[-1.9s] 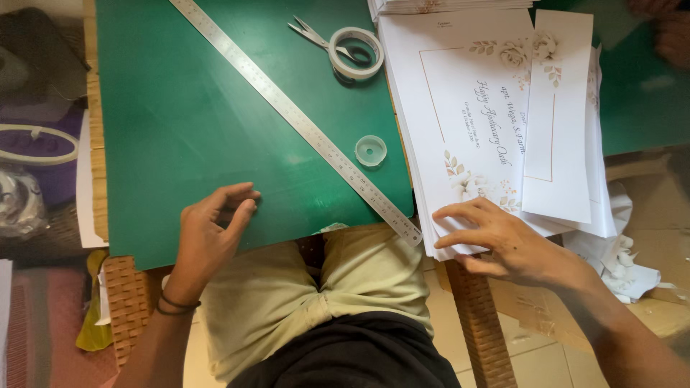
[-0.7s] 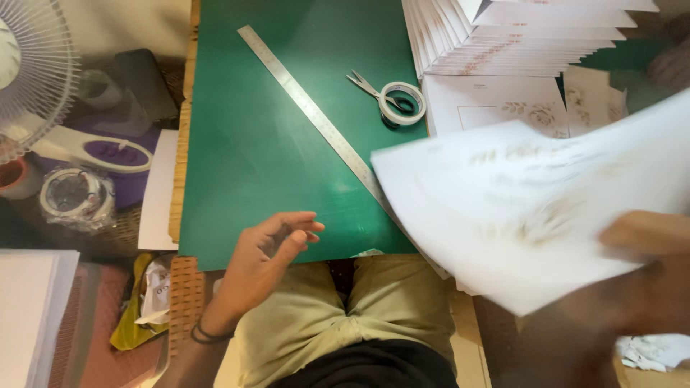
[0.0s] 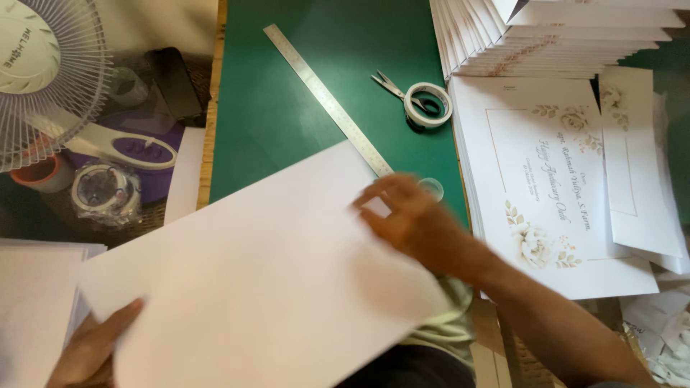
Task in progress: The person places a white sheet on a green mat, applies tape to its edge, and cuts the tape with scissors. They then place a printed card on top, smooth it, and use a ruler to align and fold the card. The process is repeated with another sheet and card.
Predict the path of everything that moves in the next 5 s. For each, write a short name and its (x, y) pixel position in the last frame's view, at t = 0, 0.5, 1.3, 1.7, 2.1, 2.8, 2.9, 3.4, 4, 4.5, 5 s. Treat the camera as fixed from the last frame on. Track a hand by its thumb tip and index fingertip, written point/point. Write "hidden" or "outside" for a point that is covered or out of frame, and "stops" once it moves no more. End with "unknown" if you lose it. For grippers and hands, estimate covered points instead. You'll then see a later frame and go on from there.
plain white sheet: (259, 280) (254, 270) (235, 268) (257, 250) (245, 250) (248, 239) stops
white tape roll: (428, 106) (419, 106) (381, 168) (411, 248) (425, 240) (408, 269) (410, 282) (414, 275) (418, 282) (413, 276) (408, 282)
left hand: (139, 304)/(117, 297) (135, 275)/(134, 267) (120, 265)/(105, 261) (142, 231)/(90, 203) (350, 290)/(353, 236) (331, 149)/(329, 149) (315, 122)/(313, 123) (313, 107)/(312, 107) (311, 107)/(303, 104) (311, 105)/(301, 102) (385, 265)/(393, 240)
right hand: (368, 233)/(364, 210) (412, 134)/(420, 124) (395, 194)/(396, 189) (409, 291)/(399, 275) (416, 285)/(410, 269) (403, 304)/(401, 267) (404, 298)/(402, 273) (409, 281)/(400, 272) (412, 280)/(404, 275) (404, 280)/(399, 269) (404, 284)/(398, 270)

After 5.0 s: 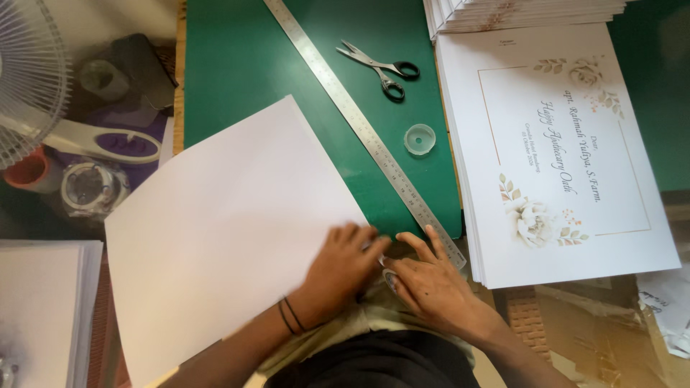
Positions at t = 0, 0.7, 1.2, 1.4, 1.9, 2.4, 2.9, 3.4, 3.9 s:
white tape roll: (391, 280) (386, 236) (393, 228) (387, 226) (383, 224) (375, 251) (414, 197) (386, 241) (359, 254)
black-handled scissors: (378, 68) (378, 69) (382, 145) (415, 187) (426, 224) (399, 82) stops
left hand: (375, 257)/(381, 231) (369, 218)/(366, 229) (370, 218)/(365, 236) (367, 213)/(365, 223) (363, 210)/(363, 222) (362, 230)/(364, 224) (372, 247)/(368, 214) (364, 255)/(366, 235) (338, 207)/(348, 210)
right hand: (393, 278)/(388, 263) (396, 92)/(397, 62) (413, 164)/(390, 137) (441, 193)/(417, 174) (461, 216)/(438, 206) (405, 105)/(418, 90) (405, 242)/(411, 242) (378, 279)/(374, 259) (379, 283)/(368, 277)

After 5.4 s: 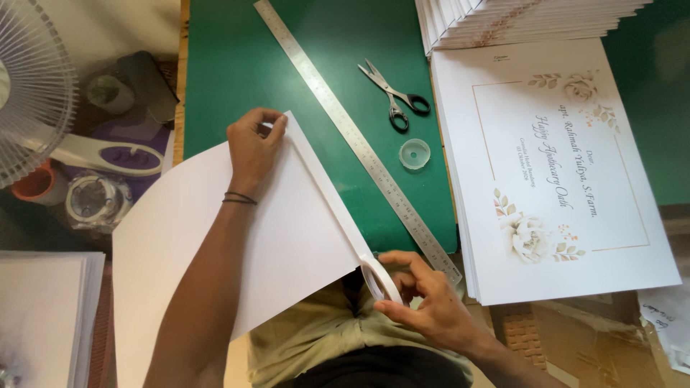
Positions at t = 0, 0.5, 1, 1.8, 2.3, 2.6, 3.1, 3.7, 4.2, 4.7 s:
white tape roll: (381, 283) (396, 293) (393, 294) (383, 284) (375, 269) (367, 287) (373, 261) (374, 254) (369, 279) (310, 237)
black-handled scissors: (391, 94) (391, 94) (391, 94) (391, 94) (391, 94) (387, 94) (390, 143) (410, 236) (392, 113) (377, 113)
left hand: (287, 118)/(285, 120) (282, 109)/(280, 113) (285, 108)/(275, 114) (318, 177)/(315, 164) (364, 262)/(369, 243) (361, 265)/(365, 246) (365, 245)/(357, 241) (362, 237)/(354, 244) (362, 253)/(361, 245) (319, 214)/(323, 208)
right hand: (378, 306)/(381, 262) (385, 285)/(383, 271) (386, 282)/(383, 270) (379, 288)/(375, 270) (372, 275)/(369, 245) (395, 125)/(403, 105) (398, 162)/(380, 131) (442, 230)/(419, 222) (410, 136)/(410, 111) (349, 243)/(352, 239)

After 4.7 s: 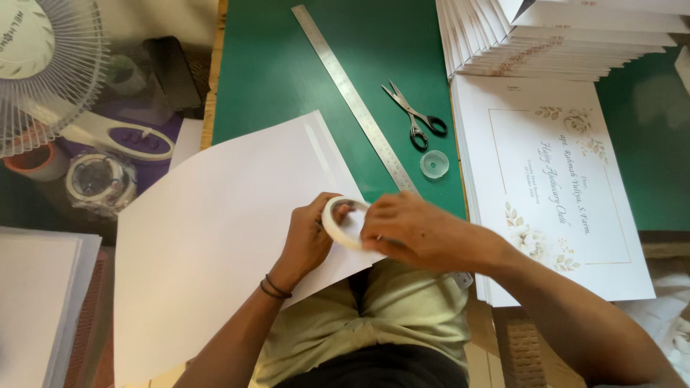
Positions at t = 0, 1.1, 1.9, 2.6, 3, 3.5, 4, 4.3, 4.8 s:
floral printed card (Wega): hidden (264, 192) (285, 249) (364, 244) (383, 287) (386, 325) (372, 337) (379, 329) (368, 335)
white tape roll: (348, 222) (429, 124) stops
left hand: (345, 208)/(347, 203) (122, 246)/(135, 230) (148, 344)/(143, 320) (197, 240)/(136, 188) (189, 283)/(132, 244) (88, 304)/(168, 270) (96, 308)/(149, 267) (63, 316)/(124, 265) (62, 275)/(126, 240)
right hand: (378, 234)/(377, 232) (406, 178)/(404, 157) (365, 240)/(356, 230) (526, 236)/(508, 203) (598, 255)/(579, 211) (635, 253)/(577, 237) (638, 250)/(587, 226) (658, 216)/(584, 216) (651, 239)/(586, 234)

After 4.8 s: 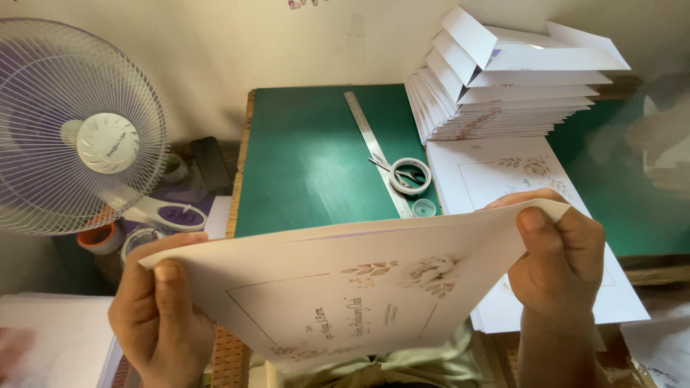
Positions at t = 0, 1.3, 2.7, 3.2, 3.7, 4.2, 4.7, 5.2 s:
floral printed card (Wega): (354, 296) (337, 283) (338, 291) (335, 289) (334, 290) (338, 286) stops
left hand: (163, 262)/(193, 247) (283, 197)/(279, 187) (272, 226)/(258, 207) (272, 225)/(257, 207) (270, 227)/(255, 207) (272, 226)/(257, 209) (277, 221)/(261, 209) (275, 217)/(256, 200)
right hand: (531, 216)/(500, 222) (299, 195)/(292, 190) (260, 189)/(263, 187) (257, 190)/(260, 179) (257, 192)/(262, 190) (283, 183)/(288, 183) (423, 203)/(428, 190) (412, 197)/(411, 168)

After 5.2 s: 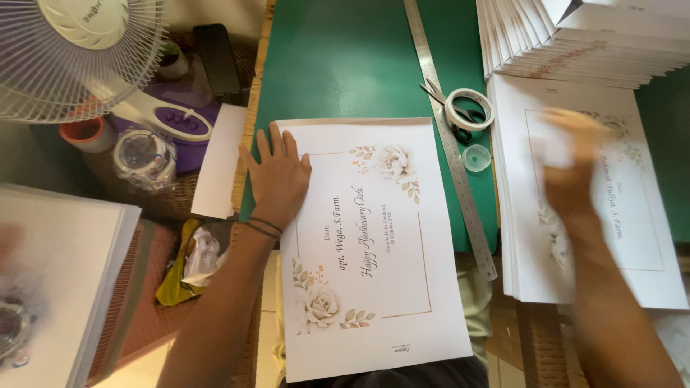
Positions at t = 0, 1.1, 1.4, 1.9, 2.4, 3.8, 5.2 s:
floral printed card (Wega): (369, 242) (371, 248) (361, 184) (360, 238) (373, 237) (364, 246) (363, 239)
left hand: (306, 158)/(285, 134) (307, 159)/(275, 131) (287, 153)/(266, 126) (285, 153)/(282, 137) (306, 143)/(291, 126) (289, 171)/(276, 147) (299, 163)/(277, 139)
right hand: (477, 160)/(486, 125) (340, 181)/(348, 148) (356, 112)/(350, 97) (384, 315)/(369, 295) (338, 118)/(336, 114) (286, 140)/(282, 135) (279, 124)/(281, 122)

